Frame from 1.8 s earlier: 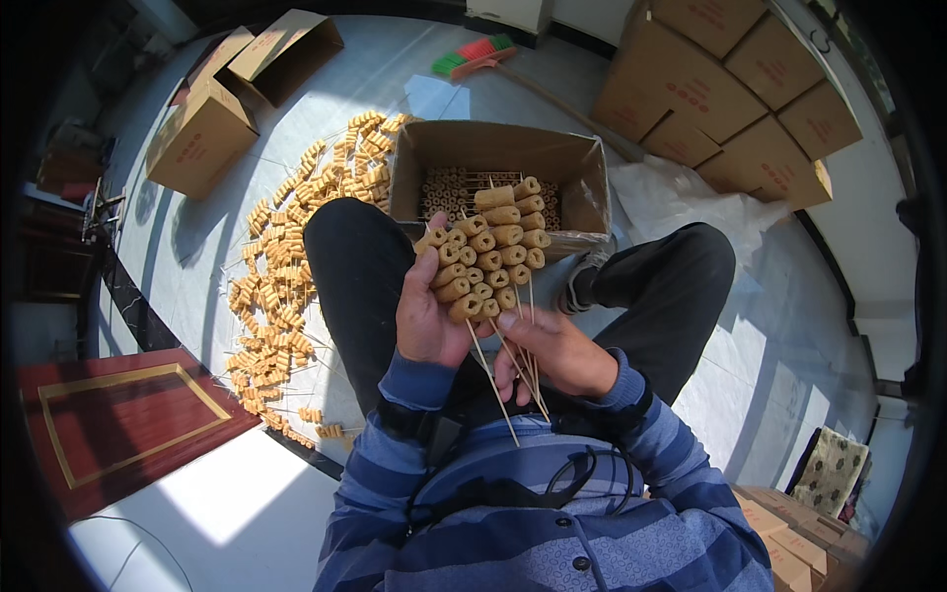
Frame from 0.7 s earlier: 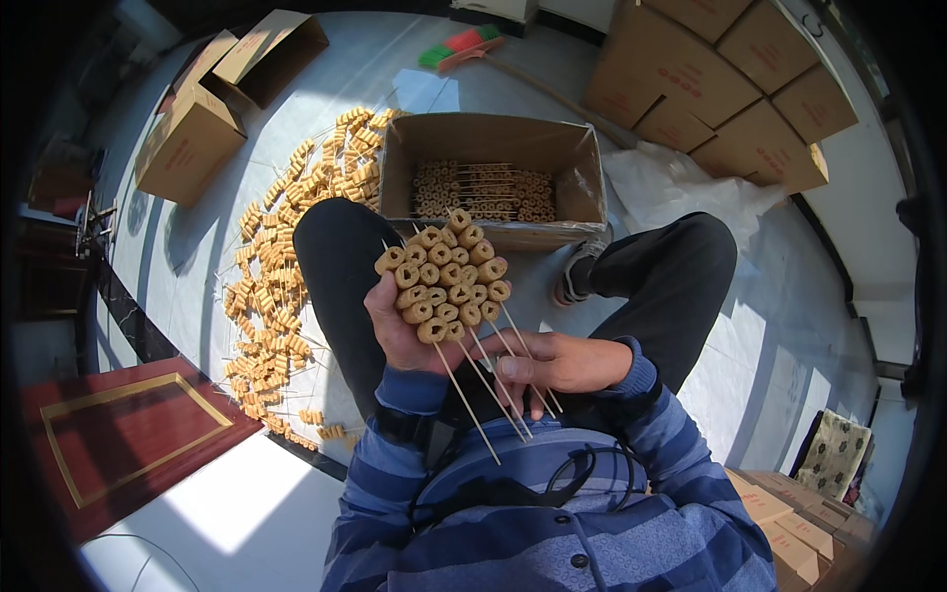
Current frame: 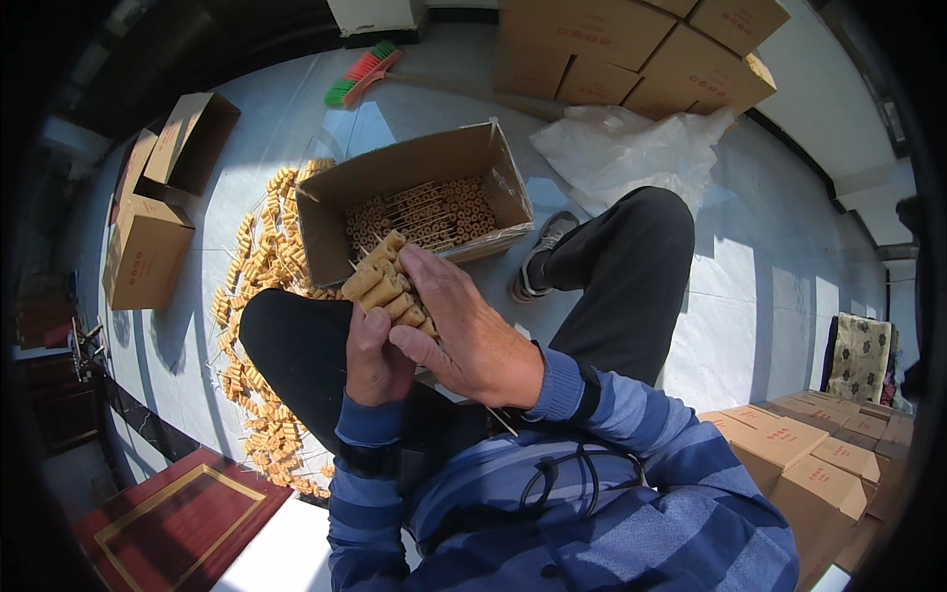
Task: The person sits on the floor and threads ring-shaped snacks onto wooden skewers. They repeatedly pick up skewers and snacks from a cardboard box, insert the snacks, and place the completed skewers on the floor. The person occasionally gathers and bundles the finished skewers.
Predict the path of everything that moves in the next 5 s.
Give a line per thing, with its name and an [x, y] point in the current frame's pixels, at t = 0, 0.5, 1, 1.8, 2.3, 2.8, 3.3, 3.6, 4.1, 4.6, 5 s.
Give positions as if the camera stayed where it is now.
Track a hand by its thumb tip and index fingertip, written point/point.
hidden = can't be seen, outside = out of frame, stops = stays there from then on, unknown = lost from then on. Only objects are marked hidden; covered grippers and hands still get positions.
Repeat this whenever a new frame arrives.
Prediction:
bunch of ring-snack skewers: [388, 287] [427, 211] [486, 238] [490, 246] hidden hidden hidden hidden hidden hidden hidden
bunch of ring-snack skewers: hidden hidden hidden hidden hidden hidden hidden hidden [296, 405] [253, 435] [249, 376]
left hand: [371, 310]/[390, 261] [418, 237]/[418, 173] [486, 257]/[479, 228] [484, 261]/[486, 224] [234, 223]/[219, 206] [322, 421]/[328, 422] [351, 418]/[356, 420] [325, 400]/[329, 414] [332, 402]/[343, 405] [291, 440]/[301, 432] [322, 434]/[336, 419]
right hand: [396, 345]/[412, 252] [539, 198]/[534, 164] [570, 150]/[568, 143] [546, 182]/[544, 163] [494, 197]/[495, 192] [415, 245]/[423, 240] [432, 258]/[440, 248] [432, 266]/[438, 258] [432, 269]/[435, 264] [271, 411]/[272, 402] [281, 427]/[299, 436]

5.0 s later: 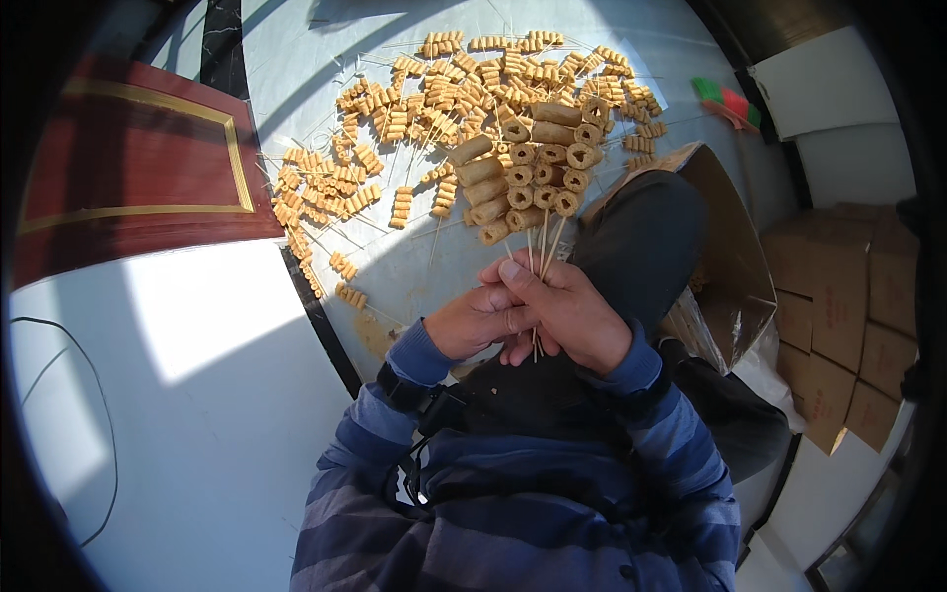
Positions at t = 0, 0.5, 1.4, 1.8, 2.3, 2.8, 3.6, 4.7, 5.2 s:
bunch of ring-snack skewers: [533, 170] [806, 237] [758, 294] [728, 268] [730, 273] [734, 280] [746, 296] [763, 342] [733, 353]
left hand: [528, 312]/[546, 312] [478, 234]/[468, 210] [454, 263]/[448, 260] [449, 252]/[443, 253] [467, 256]/[460, 254] [468, 250]/[476, 239] [459, 238]/[448, 228] [732, 346]/[761, 301] [708, 361]/[731, 325]
right hand: [512, 260]/[494, 279] [778, 293]/[753, 286] [729, 348]/[700, 361] [702, 326]/[675, 344] [702, 330]/[675, 348] [705, 336]/[679, 353] [706, 355]/[675, 363] [716, 401]/[679, 414] [703, 413]/[661, 412]

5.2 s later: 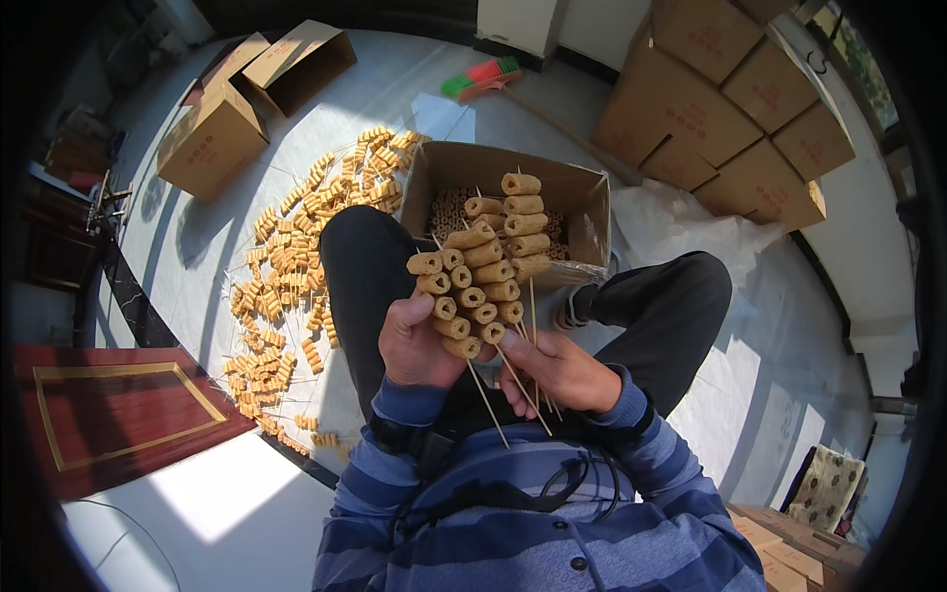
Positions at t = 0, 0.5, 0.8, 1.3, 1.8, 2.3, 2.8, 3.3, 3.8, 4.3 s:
bunch of ring-snack skewers: [481, 266] [467, 281] [444, 287] [451, 289] [447, 292] [437, 267] [483, 213] [550, 210] [557, 228] [549, 235]
left hand: [419, 298]/[467, 250] [410, 310]/[451, 256] [382, 306]/[424, 248] [399, 303]/[451, 253] [397, 301]/[449, 248] [412, 286]/[450, 247] [484, 229]/[483, 199] [535, 231]/[543, 179] [539, 242]/[563, 205] [537, 245]/[549, 212]
right hand: [507, 331]/[487, 359] [500, 349]/[493, 366] [529, 329]/[504, 353] [507, 351]/[485, 391] [498, 353]/[502, 333] [431, 328]/[459, 243] [491, 294]/[529, 207] [538, 305]/[540, 273] [538, 310]/[542, 281] [546, 300]/[542, 281]

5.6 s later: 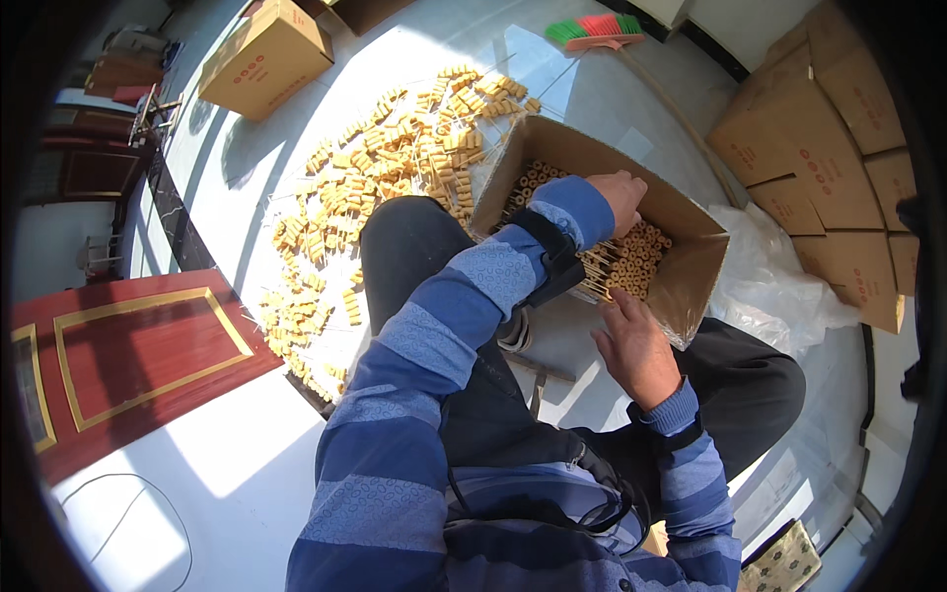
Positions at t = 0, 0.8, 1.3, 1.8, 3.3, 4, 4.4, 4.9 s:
bunch of ring-snack skewers: hidden hidden hidden [309, 327] [358, 323] [267, 296] [387, 246] [483, 250]
left hand: [629, 216]/[631, 186] [321, 375]/[313, 384] [315, 353]/[322, 356] [329, 335]/[338, 362] [388, 367]/[396, 369] [304, 352]/[320, 349] [419, 407]/[452, 389] [441, 418]/[460, 380]
right hand: [601, 335]/[607, 307] [571, 333]/[564, 310] [579, 353]/[574, 335] [584, 351]/[577, 332] [551, 359]/[548, 339] [527, 420]/[520, 391] [423, 411]/[408, 384] [482, 374]/[462, 390]

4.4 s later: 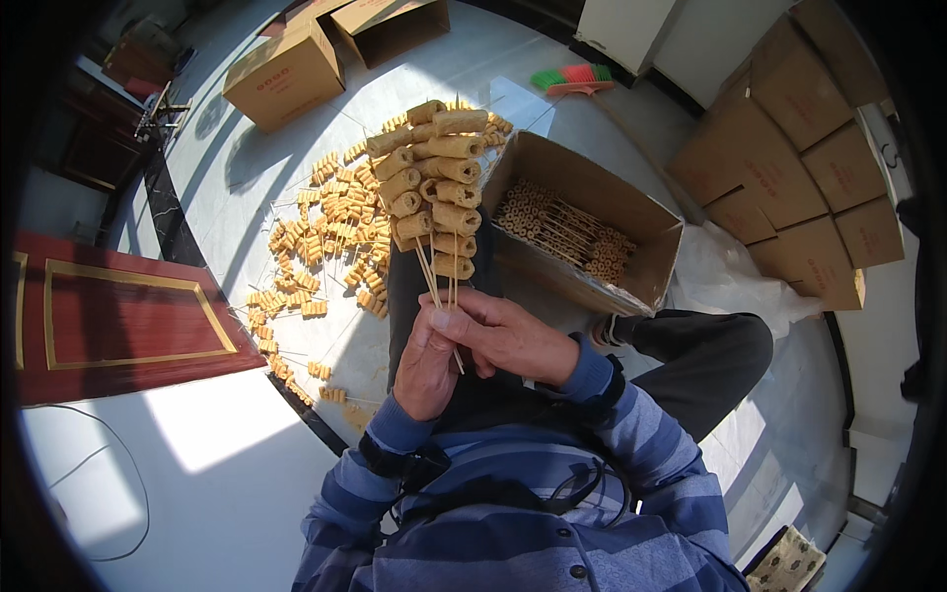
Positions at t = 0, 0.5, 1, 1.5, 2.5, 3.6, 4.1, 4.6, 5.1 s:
bunch of ring-snack skewers: [432, 178] [500, 187] [489, 215] [466, 239] [452, 266] [454, 269] [461, 281] [461, 280] [473, 271]
left hand: [439, 316]/[466, 307] [456, 333]/[468, 316] [416, 241]/[442, 214] [417, 236]/[434, 221] [383, 260]/[419, 216] [379, 279]/[423, 216] [399, 282]/[451, 223] [406, 283]/[455, 238] [420, 274]/[462, 232]
right hand: [445, 314]/[426, 308] [495, 285]/[475, 309] [514, 301]/[483, 319] [503, 317]/[480, 313] [523, 346]/[502, 366] [544, 319]/[530, 340] [528, 326]/[511, 353] [526, 313]/[506, 338] [546, 295]/[524, 319]

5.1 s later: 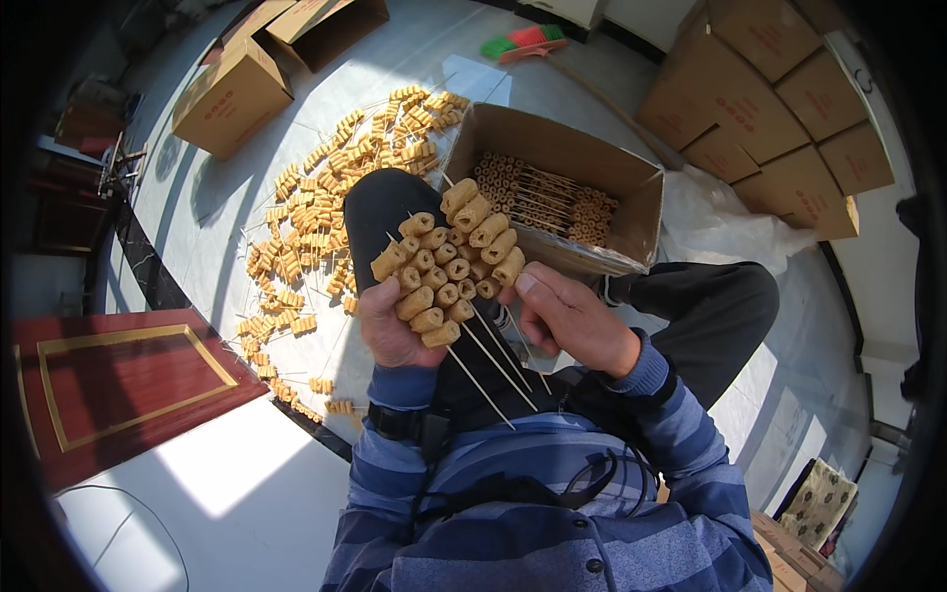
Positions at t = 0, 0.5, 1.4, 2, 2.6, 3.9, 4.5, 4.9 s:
bunch of ring-snack skewers: [445, 263] [442, 270] [438, 276] [435, 280] [459, 269] [552, 237] [541, 239] [548, 205]
left hand: [388, 279]/[427, 222] [384, 286]/[421, 234] [381, 291]/[428, 231] [377, 291]/[428, 233] [410, 274]/[478, 213] [534, 255]/[561, 211] [526, 248]/[550, 213] [536, 162]/[536, 124]
right hand: [529, 275]/[510, 304] [503, 296]/[507, 303] [506, 286]/[495, 310] [506, 297]/[489, 321] [504, 308]/[488, 357] [671, 231]/[663, 218] [651, 231]/[649, 223] [627, 230]/[625, 232]

